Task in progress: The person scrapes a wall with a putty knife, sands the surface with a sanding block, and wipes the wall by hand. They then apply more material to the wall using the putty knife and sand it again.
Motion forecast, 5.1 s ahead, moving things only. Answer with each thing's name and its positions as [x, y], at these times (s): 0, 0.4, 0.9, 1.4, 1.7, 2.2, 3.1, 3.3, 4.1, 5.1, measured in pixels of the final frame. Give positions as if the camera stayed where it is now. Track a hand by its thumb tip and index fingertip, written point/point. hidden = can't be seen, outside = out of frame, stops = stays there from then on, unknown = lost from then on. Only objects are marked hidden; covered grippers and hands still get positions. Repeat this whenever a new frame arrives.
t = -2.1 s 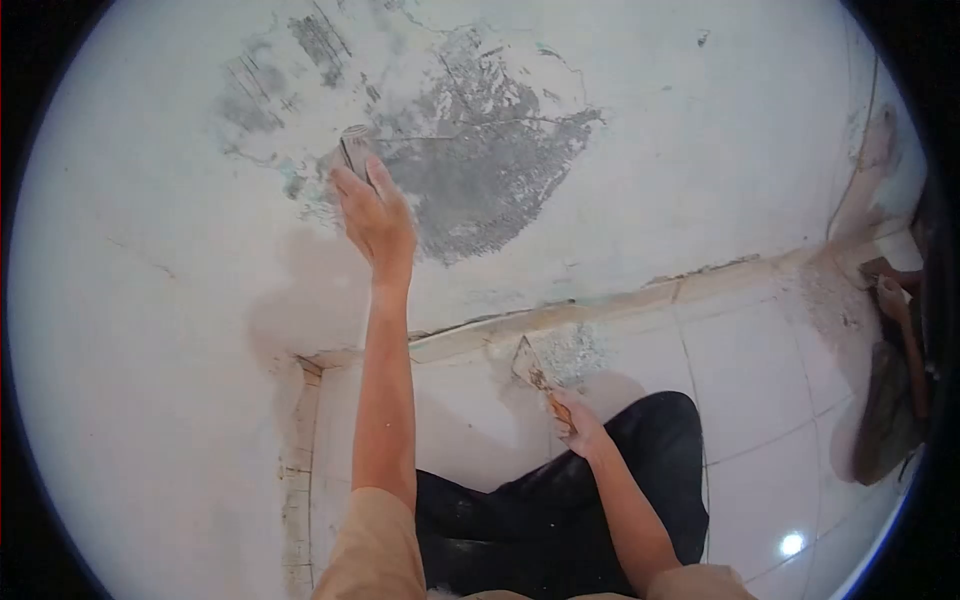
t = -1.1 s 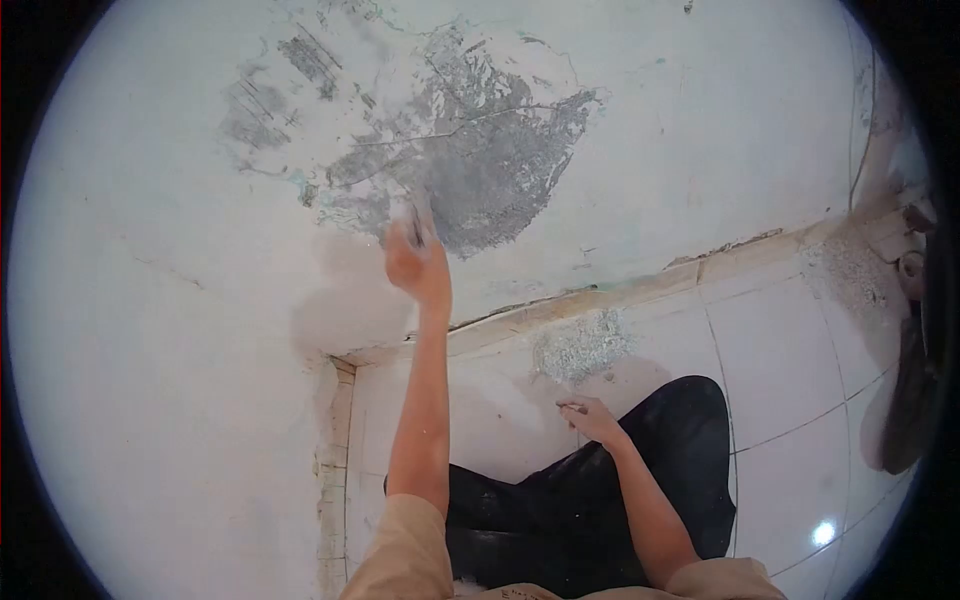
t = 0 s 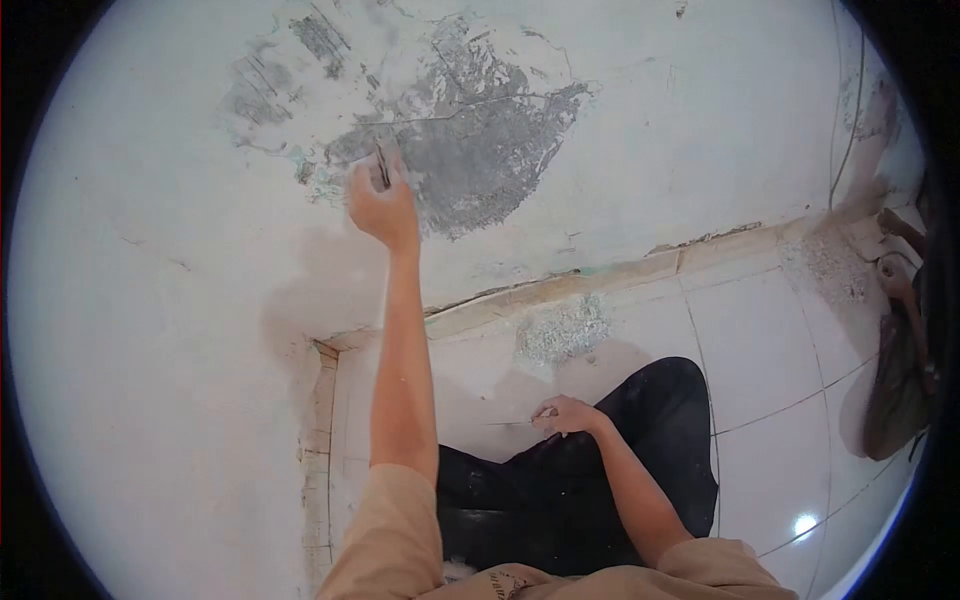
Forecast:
folded sandpaper (sanding block): [381, 165] [375, 174] [387, 177] [481, 289] [524, 277] [513, 307] [480, 289] [485, 285] [488, 279] [504, 280]
left hand: [399, 160]/[381, 166] [399, 161]/[386, 171] [407, 170]/[396, 184] [480, 291]/[474, 286] [518, 290]/[523, 282] [515, 314]/[511, 299] [458, 308]/[450, 298] [457, 310]/[448, 302] [467, 289]/[482, 292] [489, 282]/[495, 289]
right hand: [535, 423]/[536, 419] [536, 422]/[539, 419] [537, 421]/[539, 419] [537, 420]/[542, 418] [541, 419]/[543, 419] [535, 357]/[538, 352] [489, 282]/[491, 293] [491, 277]/[491, 290] [487, 272]/[490, 285] [517, 273]/[520, 292]

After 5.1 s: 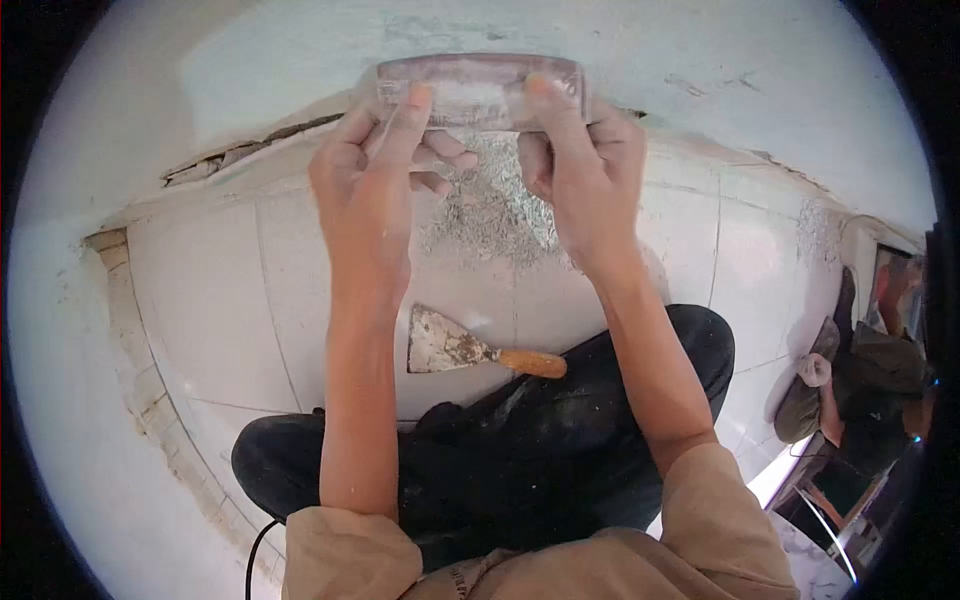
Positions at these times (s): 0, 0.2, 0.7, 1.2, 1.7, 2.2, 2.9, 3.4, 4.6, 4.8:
folded sandpaper (sanding block): [480, 93] [481, 83] [473, 86] [461, 98] [465, 93] [470, 88] [810, 295] [485, 354] [803, 200] [795, 203]
left hand: [428, 95]/[437, 115] [424, 92]/[435, 108] [414, 98]/[430, 121] [411, 111]/[422, 129] [413, 108]/[422, 137] [409, 96]/[424, 126] [268, 170]/[436, 75] [361, 189]/[569, 124] unknown
right hand: [536, 85]/[523, 145] [541, 75]/[524, 137] [535, 85]/[525, 136] [507, 96]/[508, 148] [520, 80]/[511, 140] [531, 87]/[530, 148] [868, 325]/[847, 281] [721, 449]/[758, 330] [838, 261]/[835, 276] [824, 276]/[826, 281]

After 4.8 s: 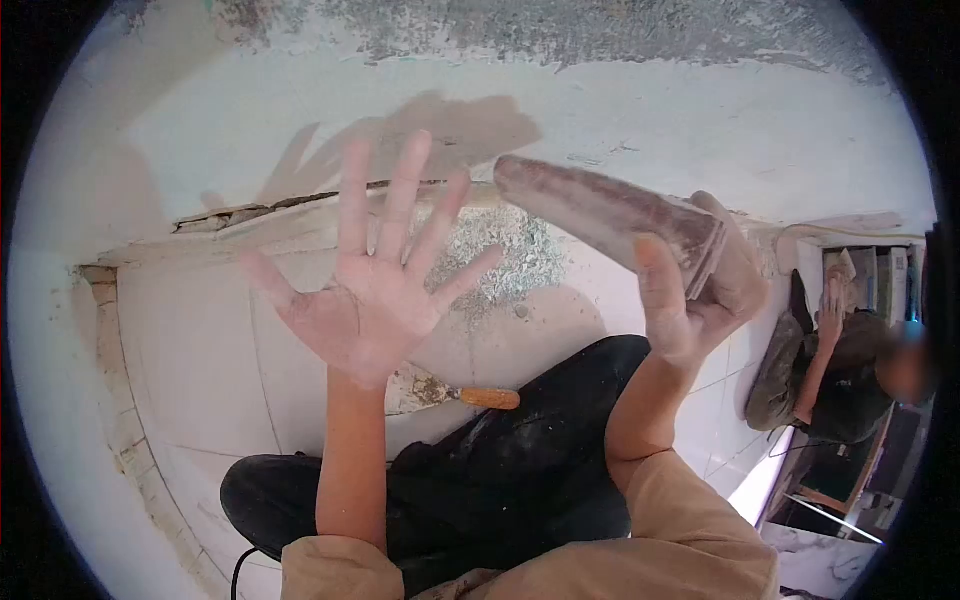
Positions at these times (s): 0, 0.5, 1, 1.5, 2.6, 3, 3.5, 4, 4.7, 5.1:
folded sandpaper (sanding block): [612, 214] [572, 251] [773, 198] [586, 228] [646, 192] [405, 406] [735, 114] [526, 176] [487, 267] [448, 294]
right hand: [629, 244]/[657, 254] [580, 266]/[619, 263] [773, 247]/[795, 253] [590, 239]/[634, 253] [641, 201]/[671, 215] [438, 423]/[466, 365] [786, 209]/[737, 159] [575, 188]/[549, 202] [538, 239]/[513, 260] [448, 318]/[457, 299]

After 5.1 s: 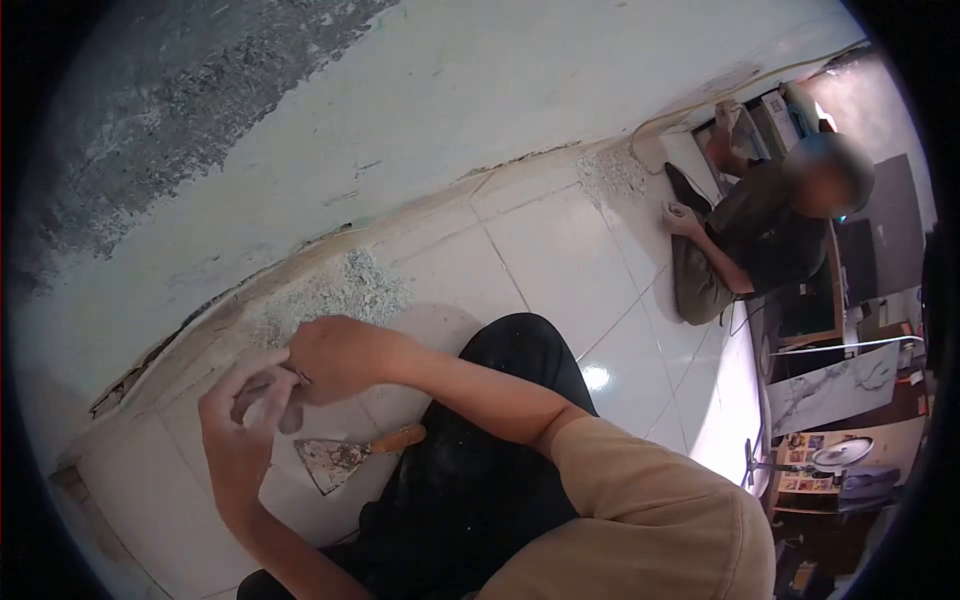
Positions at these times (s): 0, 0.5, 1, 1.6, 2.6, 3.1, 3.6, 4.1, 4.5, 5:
folded sandpaper (sanding block): [282, 382] [257, 351] [226, 291] [241, 264] [228, 276] [213, 303] [236, 290] [227, 293] stops
left hand: [293, 386]/[289, 359] [231, 359]/[227, 352] [193, 352]/[212, 340] [190, 352]/[207, 340] [206, 360]/[215, 352] [200, 345]/[217, 342] [206, 306]/[217, 307] [205, 305]/[211, 308] [207, 308]/[214, 313] [202, 310]/[208, 318]
right hand: [303, 398]/[307, 376] [260, 337]/[285, 347] [252, 279]/[269, 303] [261, 251]/[273, 275] [249, 259]/[276, 285] [229, 295]/[248, 315] [258, 272]/[273, 296] [251, 273]/[261, 302] stops

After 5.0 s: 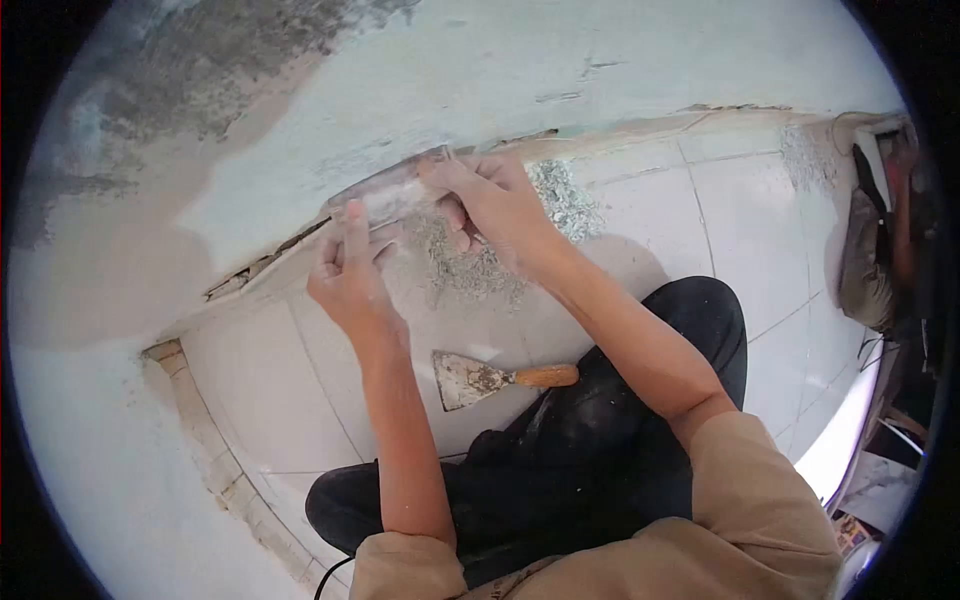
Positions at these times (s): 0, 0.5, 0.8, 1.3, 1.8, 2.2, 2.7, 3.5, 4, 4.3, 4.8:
folded sandpaper (sanding block): [393, 192] [393, 187] [399, 186] [401, 188] [394, 190] [384, 185] [384, 180] [383, 175] [394, 191] [383, 193] [373, 190]
left hand: [356, 203]/[363, 211] [354, 203]/[352, 201] [350, 200]/[362, 213] [359, 202]/[366, 211] [343, 205]/[375, 202] [336, 195]/[385, 209] [337, 191]/[390, 209] [332, 179]/[383, 201] [358, 195]/[394, 206] [346, 195]/[390, 212] [334, 192]/[376, 221]
right hand: [427, 164]/[434, 198] [432, 150]/[437, 189] [435, 154]/[438, 190] [431, 156]/[432, 189] [421, 165]/[440, 211] [409, 175]/[423, 210] [434, 169]/[438, 210] [429, 155]/[432, 195] [430, 166]/[437, 205] [420, 165]/[426, 202] unknown

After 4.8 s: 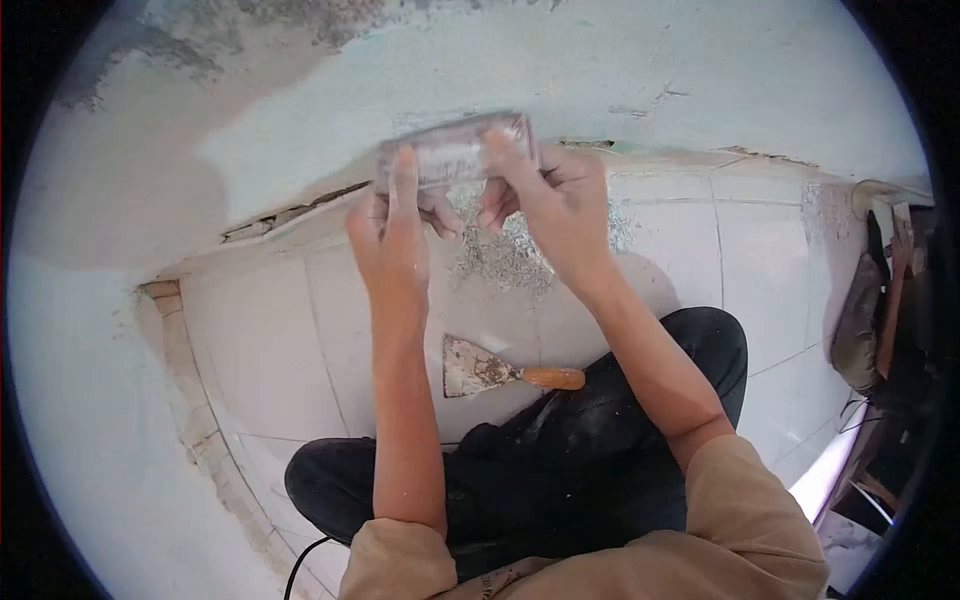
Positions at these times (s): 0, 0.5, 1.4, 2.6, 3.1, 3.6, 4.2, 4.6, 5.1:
folded sandpaper (sanding block): [454, 151] [453, 165] [444, 166] [455, 422] [466, 430] [461, 514] hidden hidden hidden
left hand: [406, 147]/[439, 186] [416, 159]/[439, 188] [398, 165]/[435, 192] [461, 351]/[446, 282] [474, 382]/[460, 362] [454, 440]/[411, 410] [609, 573]/[638, 584] [654, 591]/outside [712, 582]/[769, 576]

